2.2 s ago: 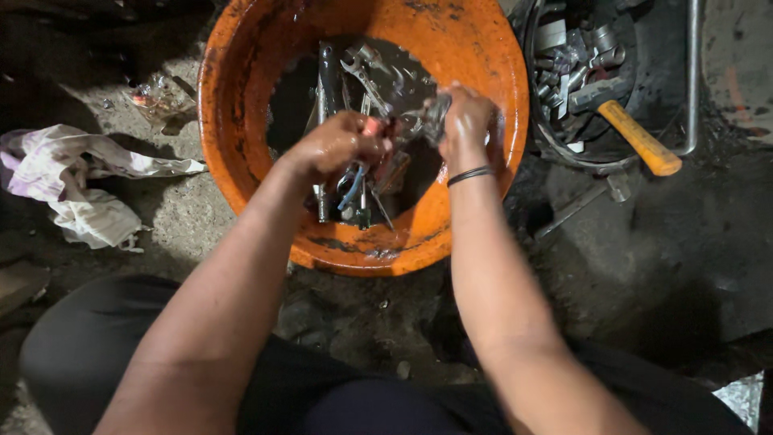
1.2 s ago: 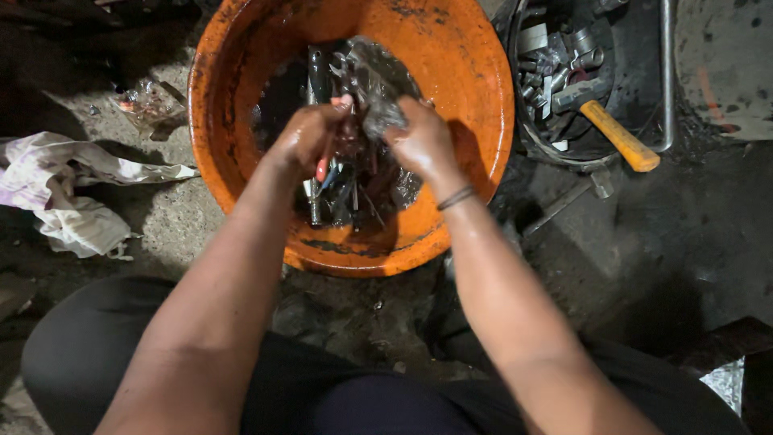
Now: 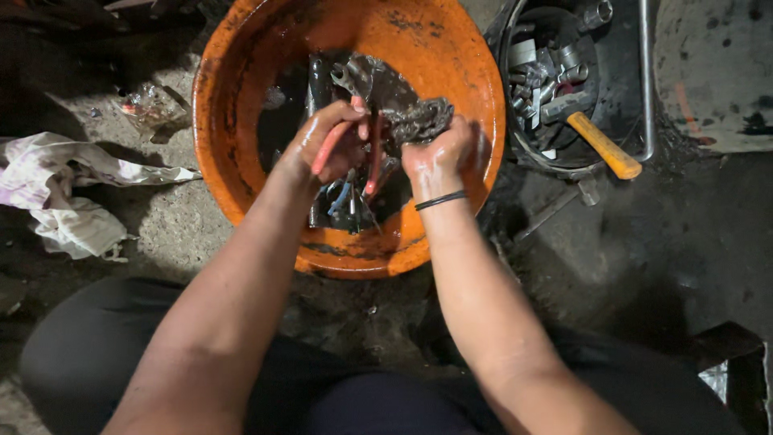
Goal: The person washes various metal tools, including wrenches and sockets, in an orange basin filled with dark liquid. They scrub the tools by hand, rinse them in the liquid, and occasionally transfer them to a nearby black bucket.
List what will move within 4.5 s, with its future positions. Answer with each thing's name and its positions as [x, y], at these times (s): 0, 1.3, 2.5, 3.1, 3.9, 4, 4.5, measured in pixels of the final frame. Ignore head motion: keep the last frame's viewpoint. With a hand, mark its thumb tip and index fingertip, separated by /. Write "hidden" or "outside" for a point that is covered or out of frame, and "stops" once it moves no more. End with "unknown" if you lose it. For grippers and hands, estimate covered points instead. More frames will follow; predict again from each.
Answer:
red-handled pliers: [355, 130] [334, 151] [312, 96] [292, 81] outside outside hidden
dirty grey scrubbing rag: [419, 120] [364, 129] [408, 132] [364, 170] [357, 112] stops
left hand: [361, 110]/[361, 122] [330, 89]/[354, 106] [275, 44]/[309, 77] [233, 19]/[275, 49] [341, 142]/[282, 85] stops
right hand: [451, 112]/[437, 103] [364, 155]/[365, 135] [391, 148]/[400, 129] [355, 183]/[366, 153] outside outside outside

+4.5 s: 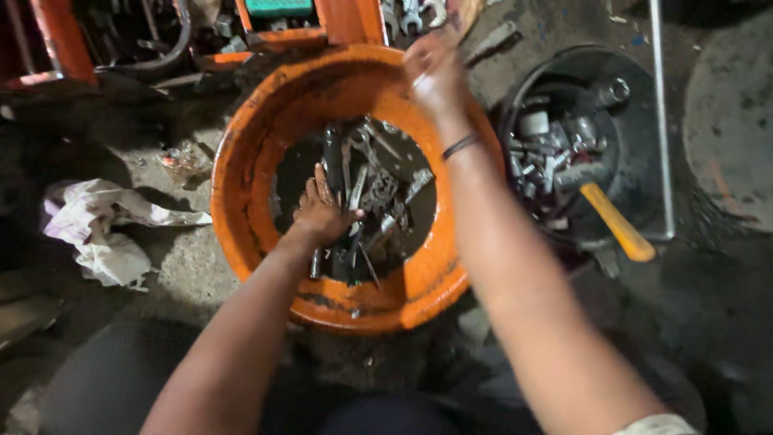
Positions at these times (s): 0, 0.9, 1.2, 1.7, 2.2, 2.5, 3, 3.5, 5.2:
dirty grey scrubbing rag: [380, 190] [422, 183] [405, 210] [411, 178] [422, 181] [324, 190] [347, 160] [343, 155] hidden
ratchet wrench with blue-black handle: [333, 157] [354, 160] [375, 190] [348, 199] [307, 198] [304, 195] [328, 188] [326, 182] hidden
left hand: [362, 215]/[313, 163] [372, 190]/[345, 151] [386, 205]/[373, 189] [379, 223]/[370, 185] [293, 163]/[325, 168] [301, 151]/[324, 162] [307, 169]/[328, 169] [285, 152]/[330, 160] [283, 207]/[306, 207]
right hand: [412, 55]/[411, 58] [410, 206]/[408, 181] [408, 207]/[404, 193] [403, 192]/[410, 173] [405, 182]/[415, 165] [309, 178]/[319, 186] [337, 155]/[334, 155] [341, 142]/[341, 141] [233, 143]/[243, 150]

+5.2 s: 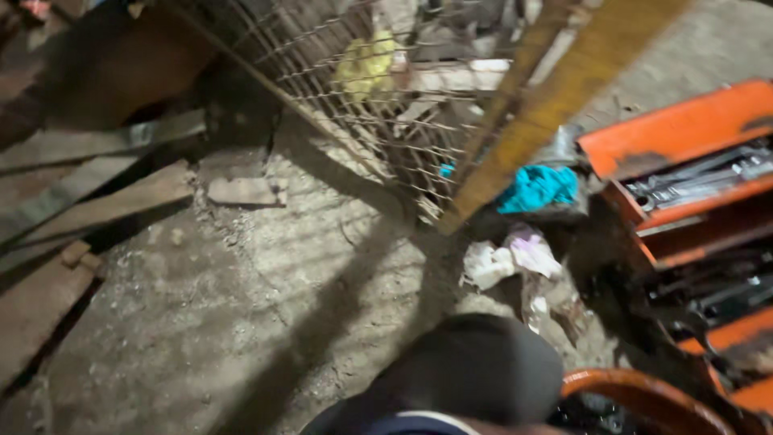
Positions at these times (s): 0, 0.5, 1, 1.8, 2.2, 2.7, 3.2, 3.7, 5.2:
right hand: [616, 325]/[603, 327] [604, 303]/[596, 306] [561, 316]/[558, 317] outside outside outside outside outside outside

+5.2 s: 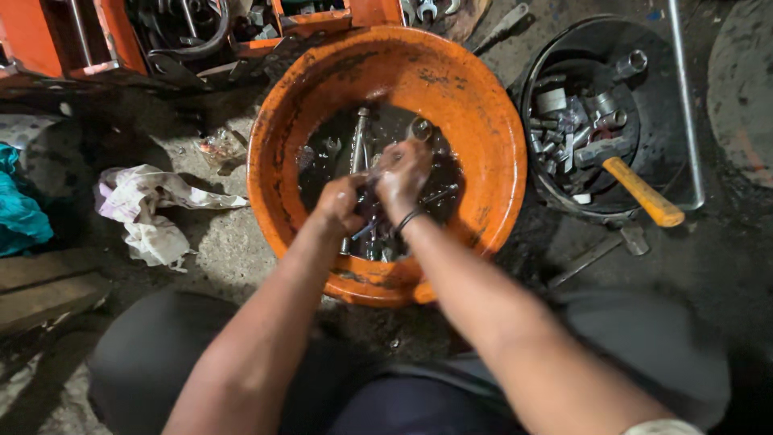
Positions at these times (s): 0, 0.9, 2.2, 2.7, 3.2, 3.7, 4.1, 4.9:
dirty grey scrubbing rag: [389, 162] [384, 169] hidden hidden hidden [390, 181] [416, 167] [389, 191]
ratchet wrench with blue-black handle: [366, 197] [377, 149] [460, 223] [371, 222] [378, 183] [384, 152] [396, 148] [360, 170]
left hand: [364, 177]/[375, 171] [368, 167]/[379, 175] [468, 185]/[466, 183] [384, 185]/[391, 188] [409, 187]/[421, 171] [389, 155]/[397, 157] [406, 155]/[408, 162] [335, 106]/[345, 140]
right hand: [387, 148]/[394, 150] [374, 180]/[386, 179] [472, 214]/[466, 210] [407, 179]/[416, 167] [423, 184]/[425, 171] [381, 184]/[390, 180] [404, 169]/[409, 173] [390, 176]/[384, 192]

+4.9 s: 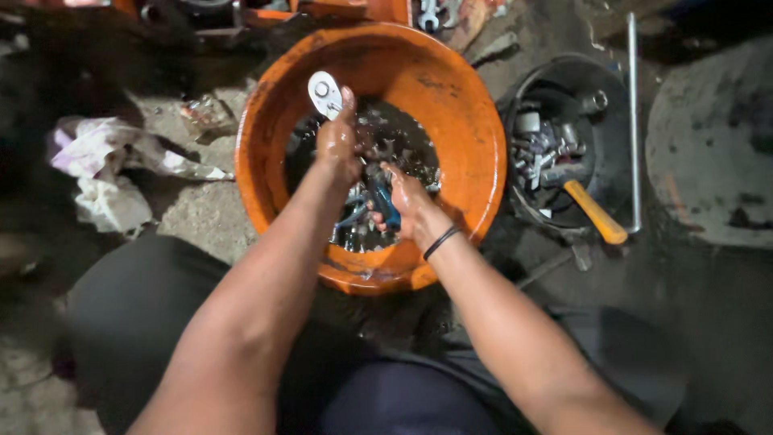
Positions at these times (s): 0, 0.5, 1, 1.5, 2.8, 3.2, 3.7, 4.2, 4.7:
dirty grey scrubbing rag: [382, 179] [392, 173] [402, 169] [409, 165] [405, 99] [404, 98] [363, 94] [394, 113] [408, 158]
ratchet wrench with blue-black handle: [359, 155] [347, 136] [361, 155] [357, 180] [372, 176] [370, 183] [350, 174] [352, 173] [348, 163]
left hand: [346, 90]/[350, 124] [331, 76]/[346, 96] [374, 137]/[384, 131] [349, 107]/[371, 117] [396, 108]/[394, 107] [395, 103]/[398, 129] [335, 74]/[359, 99] [327, 86]/[361, 116] [343, 92]/[348, 108]
right hand: [385, 165]/[376, 179] [382, 188]/[383, 185] [398, 174]/[402, 163] [404, 187]/[404, 164] [406, 91]/[407, 82] [422, 76]/[408, 90] [364, 104]/[371, 86] [387, 111]/[388, 112] [406, 168]/[409, 149]

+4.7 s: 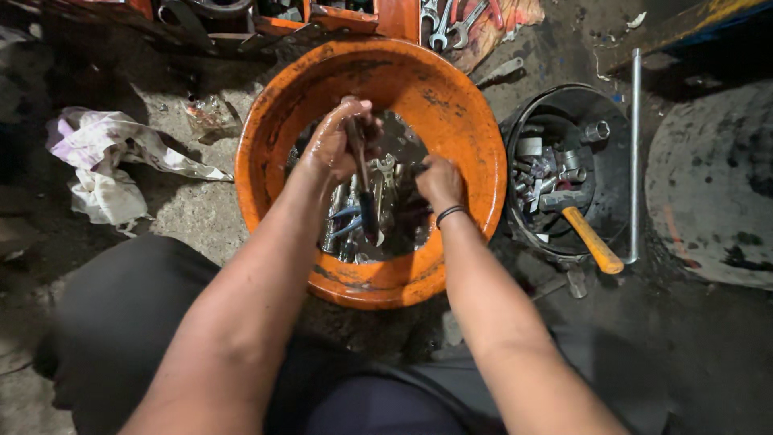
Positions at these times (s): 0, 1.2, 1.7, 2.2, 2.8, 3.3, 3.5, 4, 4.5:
dirty grey scrubbing rag: [422, 170] [389, 119] [372, 132] [375, 160] [394, 165] [407, 168] stops
ratchet wrench with blue-black handle: [361, 172] [372, 147] [362, 160] [359, 145] [365, 123] [497, 34] [493, 17] hidden hidden
left hand: [363, 101]/[367, 117] [381, 109]/[381, 108] [347, 102]/[344, 96] [344, 120]/[340, 104] [327, 55]/[332, 57] [383, 189]/[349, 124] [377, 185]/[353, 119] [377, 188]/[355, 125] [375, 198]/[359, 134]
right hand: [419, 180]/[424, 161] [383, 116]/[383, 116] [378, 129]/[372, 116] [369, 174]/[359, 155] [381, 171]/[382, 149] [479, 52]/[480, 54] [479, 32]/[483, 26] [477, 49]/[474, 47] [423, 206]/[424, 185]

